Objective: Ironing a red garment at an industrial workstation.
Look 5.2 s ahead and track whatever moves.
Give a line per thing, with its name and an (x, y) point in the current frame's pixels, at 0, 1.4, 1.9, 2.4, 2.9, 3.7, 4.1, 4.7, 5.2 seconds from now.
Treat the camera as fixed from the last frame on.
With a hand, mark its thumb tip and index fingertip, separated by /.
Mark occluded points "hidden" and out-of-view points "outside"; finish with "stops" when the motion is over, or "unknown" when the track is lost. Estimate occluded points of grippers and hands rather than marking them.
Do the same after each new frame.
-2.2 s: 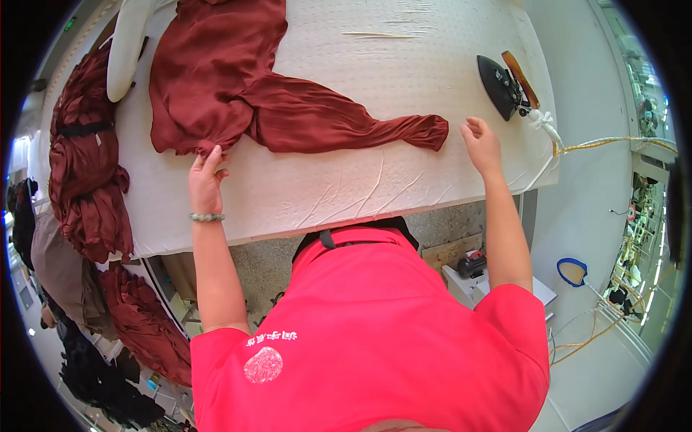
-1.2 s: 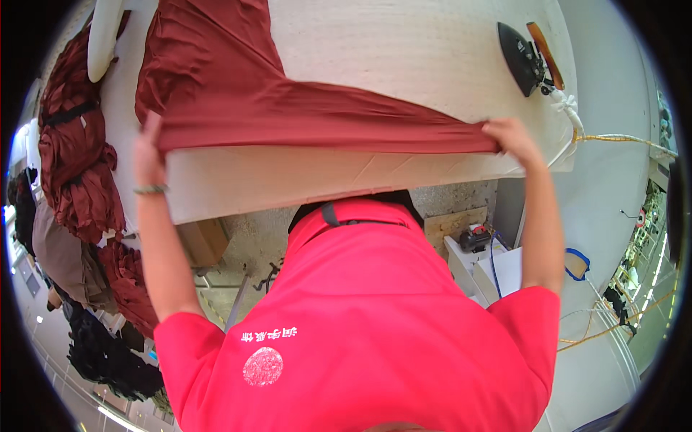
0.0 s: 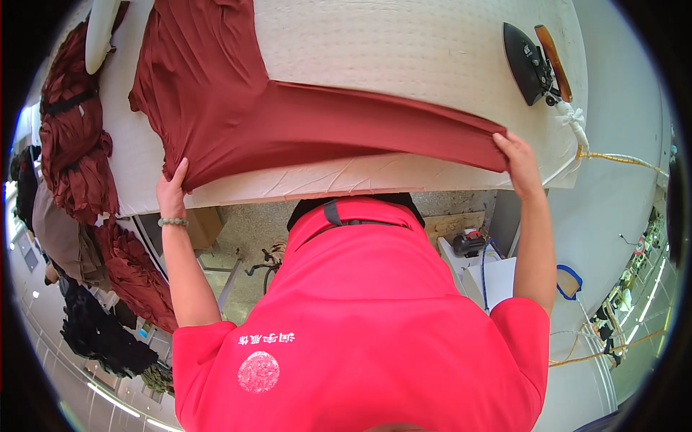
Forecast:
dark red long-sleeved blouse: (211, 82) (208, 57) (208, 54) (207, 48) (204, 46) (245, 57) (252, 64) (253, 105) (262, 123)
black steam iron with wooden handle: (534, 65) (534, 65) (534, 65) (534, 65) (534, 65) (534, 65) (534, 65) (525, 63) (473, 86)
left hand: (185, 161)/(186, 158) (275, 92)/(270, 84) (274, 91)/(268, 85) (277, 83)/(267, 80) (281, 72)/(269, 74) (401, 111)/(417, 94) (450, 132)/(451, 120) (483, 139)/(481, 124) (472, 138)/(473, 123)
right hand: (488, 142)/(479, 133) (490, 129)/(491, 127) (483, 129)/(485, 127) (490, 118)/(495, 119) (493, 115)/(497, 117) (490, 112)/(495, 113) (489, 111)/(492, 111) (527, 53)/(533, 40) (488, 80)/(472, 55)

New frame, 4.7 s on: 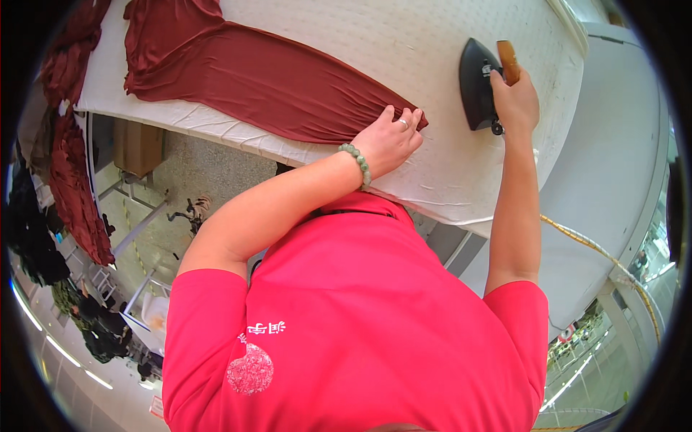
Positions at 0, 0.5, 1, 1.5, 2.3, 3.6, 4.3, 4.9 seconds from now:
dark red long-sleeved blouse: (178, 30) (178, 47) (176, 22) outside outside outside outside outside
black steam iron with wooden handle: (486, 84) (409, 82) (412, 86) (406, 83) (370, 47) (308, 24) (360, 42) (345, 47)
left hand: (405, 144)/(410, 129) (389, 135)/(395, 121) (305, 94)/(306, 84) (245, 15)/(242, 13) outside (244, 4)/outside (258, 6)/outside (256, 14)/(263, 6)
right hand: (492, 74)/(507, 68) (428, 81)/(420, 52) (433, 92)/(429, 63) (432, 95)/(421, 60) (391, 56)/(391, 16) (316, 26)/(328, 3) (368, 39)/(387, 8) (353, 46)/(369, 18)

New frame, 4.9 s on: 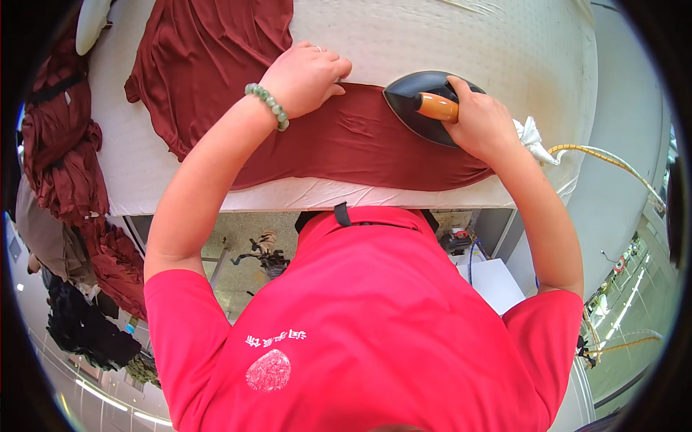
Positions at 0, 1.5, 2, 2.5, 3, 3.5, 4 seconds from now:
dark red long-sleeved blouse: (218, 65) (227, 79) (212, 102) (219, 84) (225, 22) (294, 36) (329, 89)
black steam iron with wooden handle: (430, 106) (431, 59) (250, 163) (489, 56) (515, 80) stops
left hand: (339, 85)/(342, 74) (192, 171)/(190, 169) (189, 187)/(198, 189) (196, 198)/(194, 191) (153, 77)/(165, 71) (223, 128)/(221, 139) (256, 169)/(261, 173)
right hand: (447, 113)/(450, 80) (431, 47)/(451, 35) (276, 157)/(273, 132) (498, 44)/(509, 41) (496, 143)/(503, 145) (538, 162)/(541, 172) (534, 164)/(538, 163)

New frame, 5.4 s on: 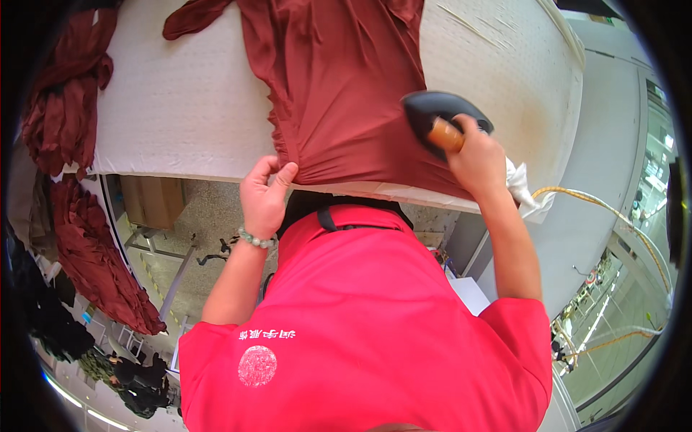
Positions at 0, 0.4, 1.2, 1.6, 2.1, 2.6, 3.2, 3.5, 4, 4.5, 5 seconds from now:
dark red long-sleeved blouse: (346, 70) (358, 68) (387, 63) (326, 132) (323, 138) (332, 114) (330, 96) (345, 90) (327, 99) (342, 92) (354, 90)
black steam iron with wooden handle: (443, 123) (498, 169) (526, 116) (526, 116) (526, 116) (525, 108) (415, 126) (423, 131) (417, 133) (534, 108) (543, 118)
left hand: (291, 164)/(290, 165) (262, 144)/(270, 143) (199, 137)/(205, 119) (91, 318)/(93, 279) outside/(234, 13) (359, 25)/(335, 15) outside outside outside (393, 124)/(397, 110) (380, 126)/(388, 120)
right hand: (445, 139)/(457, 122) (496, 178)/(504, 164) (488, 198)/(493, 187) (500, 182)/(502, 176) (513, 177)/(510, 175) (537, 118)/(551, 113) (452, 141)/(450, 108) (451, 153)/(455, 124) (451, 164)/(459, 138) (543, 100)/(550, 102) (510, 175)/(514, 176)

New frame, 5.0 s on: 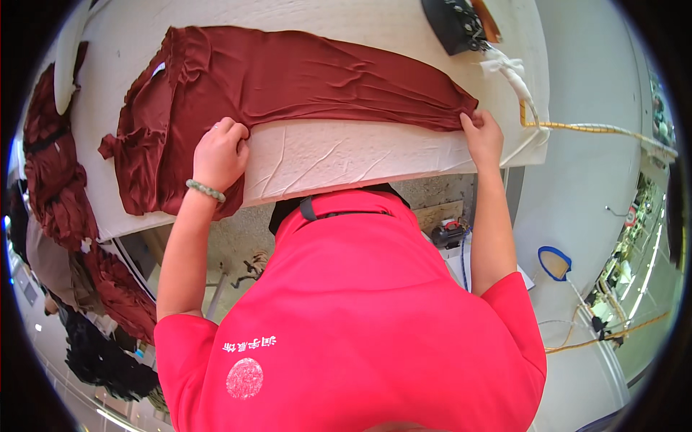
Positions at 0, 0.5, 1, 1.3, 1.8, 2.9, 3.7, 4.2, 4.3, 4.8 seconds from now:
dark red long-sleeved blouse: (195, 124) (207, 145) (190, 133) (182, 133) (175, 137) (198, 148) (187, 142) (190, 127) (169, 141) (170, 175)
black steam iron with wooden handle: (461, 22) (461, 22) (461, 22) (461, 22) (461, 22) (443, 19) outside (453, 4) stops
left hand: (239, 136)/(242, 127) (247, 43)/(248, 25) (262, 119)/(265, 108) (257, 119)/(261, 114) (271, 73)/(280, 52) (255, 117)/(263, 120) (145, 168)/(142, 163) (122, 158)/(115, 150) (103, 190)/(96, 183) (81, 231)/(71, 228)
right hand: (462, 114)/(474, 113) (488, 123)/(493, 107) (475, 126)/(485, 114) (436, 132)/(432, 116) (377, 78)/(374, 52) (451, 21)/(474, 10) outside (304, 57)/(312, 52) (322, 58)/(330, 57) (340, 148)/(339, 130)

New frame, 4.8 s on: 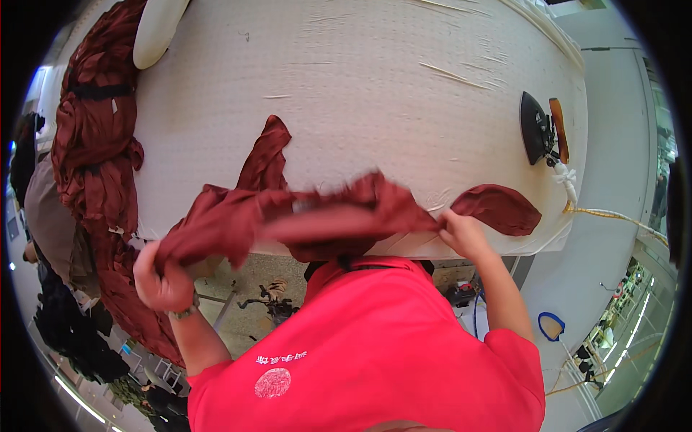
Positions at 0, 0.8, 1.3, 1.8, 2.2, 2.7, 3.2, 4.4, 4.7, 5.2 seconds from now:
dark red long-sleeved blouse: (319, 221) (397, 101) (419, 124) (411, 125) (405, 132) (427, 143) (510, 337) (425, 404) (406, 391) outside
left hand: (163, 247)/(148, 239) (345, 215)/(337, 189) (240, 231)/(241, 216) (275, 223)/(272, 208) (272, 216)/(271, 208) (235, 221)/(235, 205) unknown
right hand: (446, 228)/(448, 214) (477, 190)/(490, 167) (527, 190)/(526, 182) (492, 208)/(493, 199) (487, 196)/(487, 190) (564, 154)/(563, 146) (666, 221)/(664, 201) unknown

